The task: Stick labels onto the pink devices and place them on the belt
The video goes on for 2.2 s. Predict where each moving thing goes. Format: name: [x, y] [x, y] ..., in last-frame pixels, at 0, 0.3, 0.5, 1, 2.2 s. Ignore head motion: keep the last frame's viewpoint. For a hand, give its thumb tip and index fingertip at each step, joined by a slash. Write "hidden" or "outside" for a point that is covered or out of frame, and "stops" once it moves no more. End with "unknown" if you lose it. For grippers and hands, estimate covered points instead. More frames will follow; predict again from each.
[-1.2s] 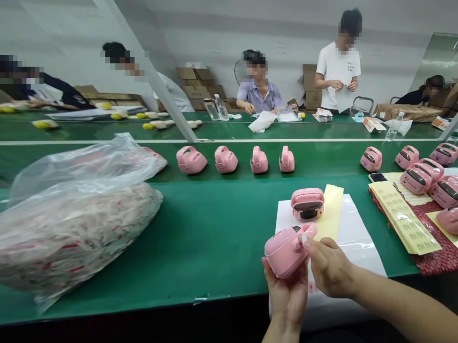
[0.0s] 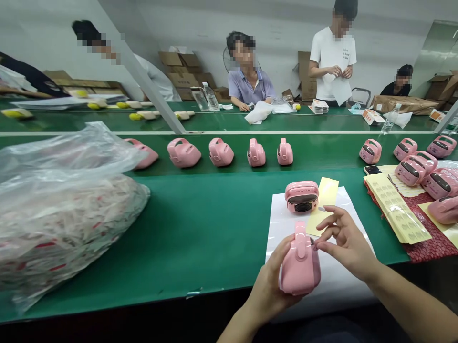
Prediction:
pink portable speaker with handle: [300, 264] [304, 269] [305, 269] [305, 272] [324, 222]
left hand: [297, 295]/[286, 244] [300, 297]/[295, 249] [301, 296]/[296, 250] [306, 295]/[300, 249] unknown
right hand: [318, 241]/[324, 210] [309, 256]/[307, 220] [311, 254]/[308, 221] [315, 256]/[309, 232] [339, 191]/[338, 180]

